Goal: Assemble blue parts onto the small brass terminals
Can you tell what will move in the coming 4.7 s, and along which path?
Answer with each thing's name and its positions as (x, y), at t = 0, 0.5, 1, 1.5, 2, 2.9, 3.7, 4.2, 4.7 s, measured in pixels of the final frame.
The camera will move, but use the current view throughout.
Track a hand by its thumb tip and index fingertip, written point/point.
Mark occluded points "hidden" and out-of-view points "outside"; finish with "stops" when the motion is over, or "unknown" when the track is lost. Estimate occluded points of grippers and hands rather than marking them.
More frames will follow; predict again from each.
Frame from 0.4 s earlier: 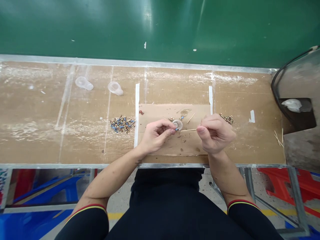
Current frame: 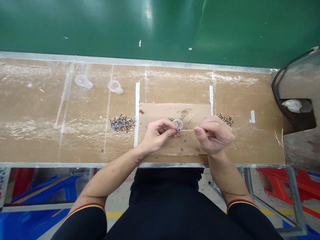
wooden toothpick: (187, 130) (186, 130) (192, 126) (177, 126) (191, 122) (201, 106) hidden hidden hidden
small blue part: (178, 130) (178, 130) (176, 130) (173, 131) (175, 129) (165, 121) (170, 124) (175, 130) (176, 130)
small brass terminal: hidden hidden hidden hidden hidden hidden (228, 103) (185, 128) (179, 129)
left hand: (179, 130)/(175, 130) (179, 131)/(176, 131) (178, 131)/(174, 131) (173, 132)/(170, 131) (175, 130)/(172, 130) (168, 122)/(164, 120) (175, 128)/(167, 124) (177, 134)/(173, 134) (175, 133)/(176, 134)
right hand: (195, 126)/(194, 131) (191, 126)/(193, 131) (196, 121)/(197, 128) (178, 126)/(177, 128) (198, 120)/(196, 122) (205, 108)/(202, 108) (225, 107)/(224, 105) (183, 131)/(185, 130) (179, 132)/(177, 131)

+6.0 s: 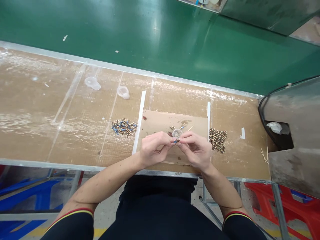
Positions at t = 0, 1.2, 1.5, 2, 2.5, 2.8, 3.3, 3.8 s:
small blue part: (176, 141) (177, 147) (178, 149) (179, 146) (177, 147) (178, 148) stops
small brass terminal: (178, 141) (180, 145) (181, 147) (183, 144) (180, 147) (181, 147) (182, 147) hidden
left hand: (175, 143)/(173, 148) (177, 147)/(180, 148) (178, 149)/(180, 150) (180, 150)/(182, 146) (180, 153)/(177, 150) (181, 152)/(175, 152) (183, 151)/(172, 151) (182, 152)/(172, 152)
right hand: (178, 143)/(177, 144) (179, 148)/(179, 149) (179, 150)/(180, 152) (182, 147)/(182, 148) (182, 148)/(178, 147) (183, 148)/(181, 151) (183, 148)/(182, 154) (181, 148)/(182, 157)

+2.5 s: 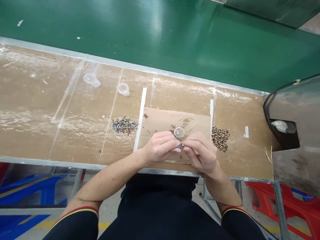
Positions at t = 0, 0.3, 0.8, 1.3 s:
right hand: (184, 147)/(180, 147) (186, 148)/(183, 150) (185, 147)/(184, 153) (183, 148)/(184, 157)

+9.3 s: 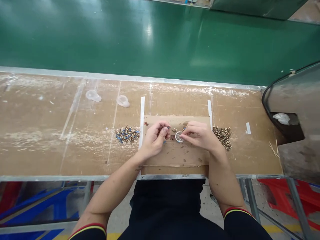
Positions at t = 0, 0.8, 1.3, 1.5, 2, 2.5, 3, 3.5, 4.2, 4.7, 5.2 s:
wooden toothpick: (180, 135) (194, 133) (189, 136) (188, 136) (186, 137) (196, 134) (182, 136) hidden hidden hidden hidden
small blue part: (169, 129) (175, 133) (178, 136) (178, 136) (177, 137) (176, 137) (172, 138) (170, 134) (171, 130) (171, 131) (176, 135)
left hand: (169, 127)/(169, 129) (174, 133)/(174, 132) (176, 136)/(177, 137) (176, 136)/(178, 136) (175, 137)/(178, 137) (175, 136)/(176, 137) (172, 137)/(172, 137) (172, 135)/(170, 134) (172, 132)/(169, 129) (173, 132)/(170, 130) (178, 136)/(174, 135)
right hand: (178, 135)/(182, 138) (203, 129)/(205, 136) (192, 134)/(196, 141) (192, 134)/(195, 140) (189, 134)/(193, 141) (202, 130)/(206, 139) (183, 135)/(183, 138) (231, 112)/(226, 115) (216, 128)/(213, 124) (215, 127)/(213, 127) (211, 123)/(212, 123)

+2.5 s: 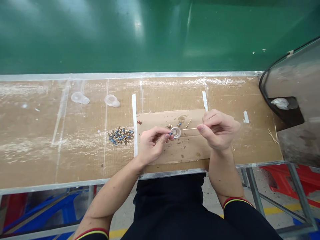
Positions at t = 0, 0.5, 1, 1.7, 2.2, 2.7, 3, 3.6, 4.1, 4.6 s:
wooden toothpick: (190, 129) (177, 132) hidden hidden hidden hidden hidden hidden hidden hidden
small blue part: (170, 134) (165, 135) (163, 131) (164, 128) (164, 128) (169, 132) (171, 134) (172, 136) (170, 139) (171, 140)
small brass terminal: hidden hidden hidden hidden (210, 117) (208, 115) (180, 133) (174, 136) (174, 138) (174, 138)
left hand: (169, 133)/(171, 134) (164, 135)/(166, 134) (164, 132)/(163, 131) (165, 129)/(163, 126) (165, 129)/(163, 127) (171, 133)/(168, 132) (171, 136)/(169, 135) (172, 138)/(171, 140) (169, 141)/(171, 144) (169, 141)/(169, 147)
right hand: (196, 124)/(201, 133) (178, 131)/(179, 134) (226, 102)/(222, 105) (213, 120)/(210, 116) (212, 119)/(210, 119) (205, 116)/(206, 116) (178, 136)/(178, 135) (174, 138)/(174, 138) (172, 141)/(174, 143) (171, 142)/(173, 143)

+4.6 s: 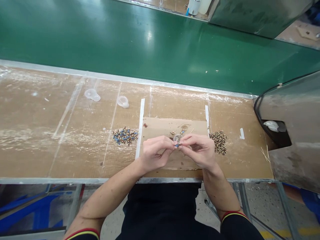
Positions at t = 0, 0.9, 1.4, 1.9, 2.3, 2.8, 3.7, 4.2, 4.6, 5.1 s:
wooden toothpick: hidden hidden hidden hidden (179, 138) (180, 137) (194, 138) (191, 140) (189, 139) (181, 137)
small blue part: (178, 145) (149, 138) hidden hidden hidden hidden hidden hidden hidden hidden
small brass terminal: (180, 144) (153, 137) hidden hidden hidden hidden hidden hidden hidden hidden
small blue part: hidden hidden hidden (155, 144) (155, 143) (175, 143) (176, 143) (177, 143) (175, 141) (169, 135)
left hand: (175, 146)/(176, 151) (148, 139)/(148, 141) (129, 139)/(128, 140) (144, 147)/(155, 150) (148, 146)/(153, 149) (175, 143)/(173, 145) (178, 145)/(175, 138) (179, 145)/(176, 145) (176, 141)/(176, 140) (173, 138)/(169, 136)
right hand: (177, 147)/(179, 148) (190, 134)/(190, 133) (193, 130)/(190, 131) (180, 134)/(177, 133) (179, 137)/(177, 140) (179, 137)/(179, 140) (203, 135)/(199, 137) (199, 138)/(196, 138) (199, 137)/(195, 136) (184, 138)/(179, 139)

